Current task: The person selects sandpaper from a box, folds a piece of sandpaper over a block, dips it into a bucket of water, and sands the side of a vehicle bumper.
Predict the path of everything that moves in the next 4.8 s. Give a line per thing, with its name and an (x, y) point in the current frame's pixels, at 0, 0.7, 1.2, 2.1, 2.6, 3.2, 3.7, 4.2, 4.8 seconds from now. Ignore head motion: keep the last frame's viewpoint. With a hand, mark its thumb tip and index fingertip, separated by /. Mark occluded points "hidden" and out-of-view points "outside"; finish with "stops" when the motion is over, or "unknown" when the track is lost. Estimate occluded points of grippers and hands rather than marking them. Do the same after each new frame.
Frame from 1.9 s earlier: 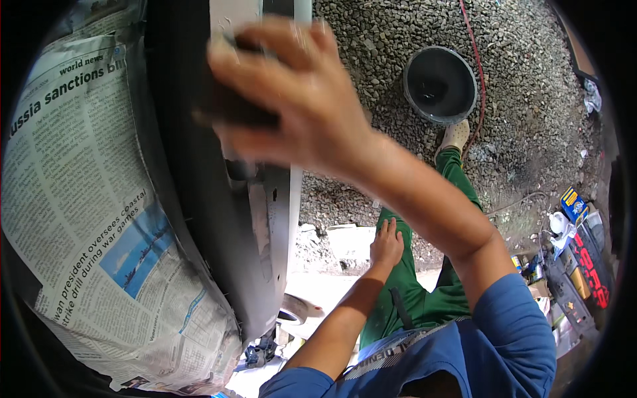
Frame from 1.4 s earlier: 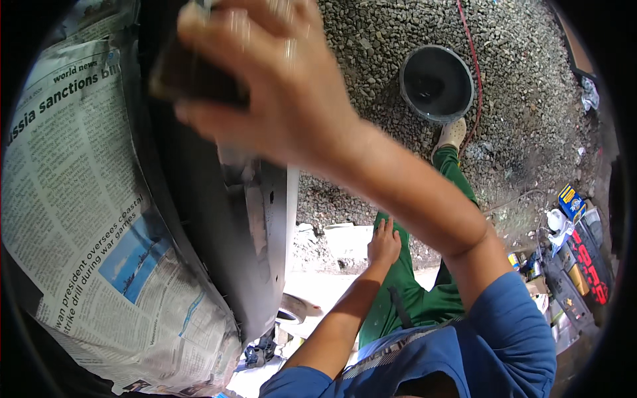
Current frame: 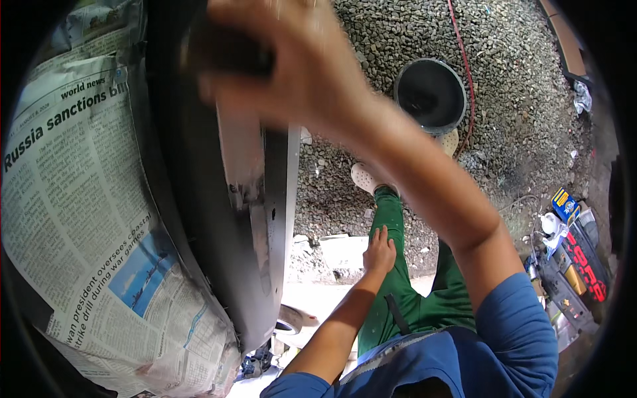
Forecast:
sanding block wrapped in dark sandpaper: (229, 50) (462, 121) (454, 73) (442, 33) (445, 31) (436, 27) (427, 20) (423, 23) (412, 28)
left hand: (391, 240)/(383, 225) (386, 218)/(362, 207) (305, 204)/(231, 200) outside (417, 103)/(414, 101) (415, 107)/(412, 103) (403, 103)/(393, 85) (303, 119)/(241, 70) (276, 52)/outside
right hand: (222, 102)/(212, 46) (448, 131)/(465, 98) (448, 70)/(453, 46) (443, 19)/outside (454, 13)/outside (435, 10)/outside (421, 4)/outside (413, 9)/outside (401, 14)/outside

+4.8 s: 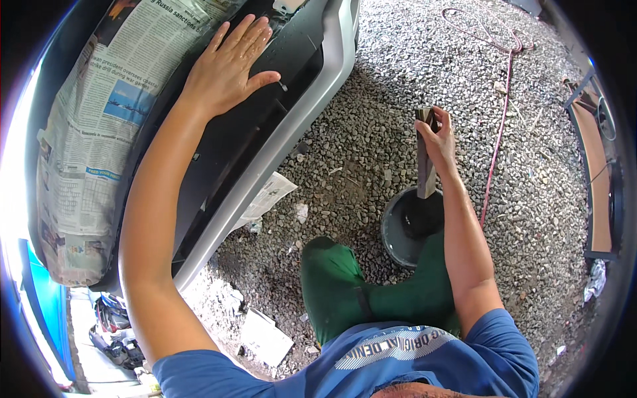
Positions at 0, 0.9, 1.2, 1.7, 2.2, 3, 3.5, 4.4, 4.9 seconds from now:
sanding block wrapped in dark sandpaper: (425, 141) (428, 141) (428, 143) (418, 145) (423, 144) (425, 200) (416, 235) (412, 203) (388, 188)
left hand: (275, 74)/(270, 27) (220, 157)/(210, 103) (214, 171)/(199, 121) (298, 53)/(257, 21) (355, 37)/(325, 9) (411, 242)/(411, 241) (398, 213)/(396, 214) (399, 189)/(404, 191) (374, 185)/(371, 178)
right hand: (417, 121)/(432, 110) (418, 123)/(433, 110) (416, 127)/(432, 111) (407, 132)/(423, 115) (415, 129)/(430, 114) (413, 184)/(413, 181) (408, 218)/(410, 220) (408, 191)/(416, 186) (391, 185)/(390, 178)

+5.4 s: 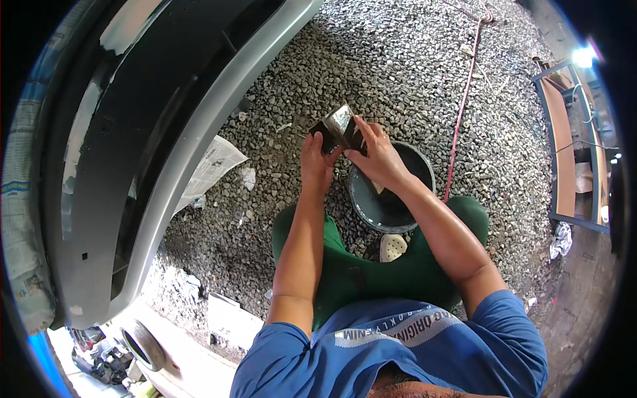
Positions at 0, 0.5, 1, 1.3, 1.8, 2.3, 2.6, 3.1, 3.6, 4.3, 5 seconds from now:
sanding block wrapped in dark sandpaper: (340, 132) (343, 134) (343, 132) (340, 131) (346, 137) (392, 127) (238, 35) (147, 8) outside outside (139, 23)
left hand: (318, 132)/(324, 127) (323, 133)/(334, 131) (323, 134)/(333, 129) (330, 132)/(335, 124) (345, 143)/(325, 133) (364, 159)/(345, 157) (359, 162)/(351, 170) (359, 164)/(353, 171) (368, 164)/(359, 168) (363, 163)/(356, 171) (356, 164)/(348, 172)
right hand: (351, 154)/(359, 118) (348, 158)/(358, 118) (348, 157)/(356, 116) (353, 145)/(361, 112) (356, 157)/(353, 118) (383, 131)/(395, 110) (235, 72)/(244, 0) (143, 30)/outside unknown

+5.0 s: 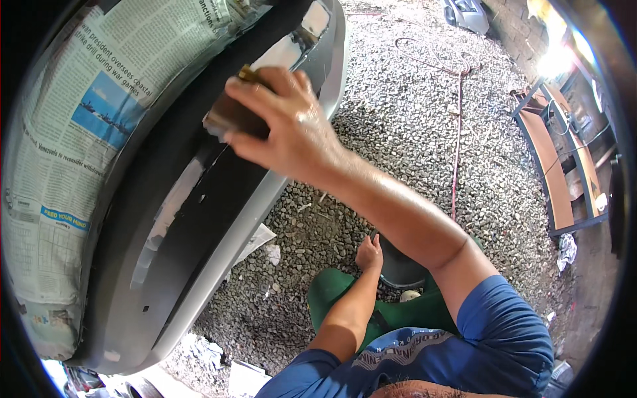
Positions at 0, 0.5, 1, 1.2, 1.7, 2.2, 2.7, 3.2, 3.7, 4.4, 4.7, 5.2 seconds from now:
sanding block wrapped in dark sandpaper: (242, 113) (271, 61) (297, 28) (267, 91) (302, 42) (230, 84) (281, 56) (310, 47) (244, 97) (269, 52) (281, 38) (220, 95)
right hand: (241, 123)/(242, 75) (257, 79)/(269, 35) (270, 46)/(285, 12) (262, 99)/(264, 59) (277, 53)/(291, 27) (230, 90)/(244, 47) (269, 69)/(279, 33) (281, 68)/(297, 34) (240, 103)/(249, 57) (254, 71)/(263, 34) (250, 52)/(266, 16) (223, 103)/(229, 57)

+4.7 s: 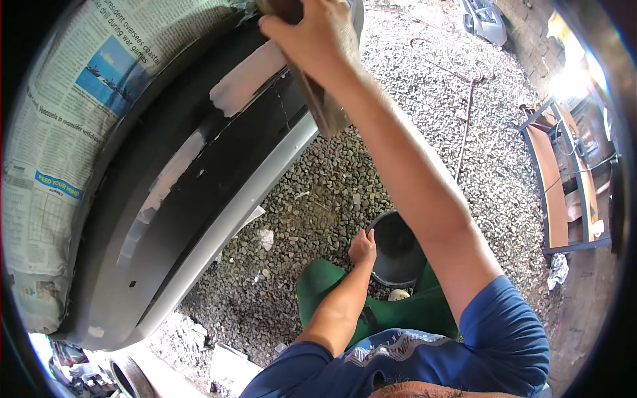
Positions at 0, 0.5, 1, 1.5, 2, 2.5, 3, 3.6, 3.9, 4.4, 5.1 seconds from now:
sanding block wrapped in dark sandpaper: (287, 20) (217, 73) (248, 57) (407, 173) (423, 176) (427, 176) (421, 176) (446, 174) (430, 177) (413, 182) (411, 182)
left hand: (372, 229)/(366, 237) (370, 230)/(362, 237) (371, 229)/(358, 225) (370, 230)/(356, 224) (356, 199)/(326, 160) (263, 115)/(216, 60) (337, 36)/outside (397, 238)/(389, 237) (377, 271)/(372, 269) (401, 240)/(401, 242) (388, 241)/(383, 230)
right hand: (253, 31)/outside (219, 82)/(230, 34) (244, 66)/(257, 28) (397, 155)/(411, 135) (422, 157)/(431, 147) (425, 157)/(432, 146) (420, 157)/(427, 146) (445, 151)/(452, 146) (428, 157)/(437, 147) (413, 163)/(419, 151) (398, 171)/(401, 155)

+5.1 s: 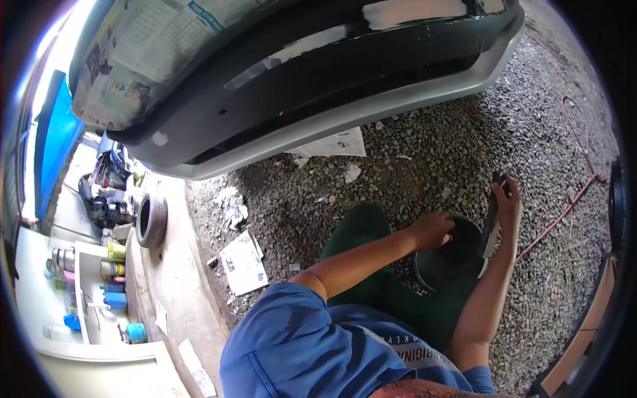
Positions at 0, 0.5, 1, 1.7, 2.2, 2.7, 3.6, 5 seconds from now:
sanding block wrapped in dark sandpaper: (495, 204) (450, 255) (478, 285) (529, 351) (506, 353) (503, 42) (491, 17) (496, 24)
left hand: (444, 239)/(447, 228) (431, 224)/(438, 216) (444, 255)/(439, 249) (346, 330)/(353, 300) (384, 296)/(386, 267) (356, 256)/(362, 229) (351, 244)/(363, 227) (354, 258)/(361, 226)
right hand: (490, 185)/(500, 174) (444, 260)/(444, 254) (433, 270)/(435, 265) (530, 343)/(538, 338) (514, 345)/(523, 349) (488, 31)/(517, 51) (474, 10)/(507, 24) (492, 16)/(513, 35)

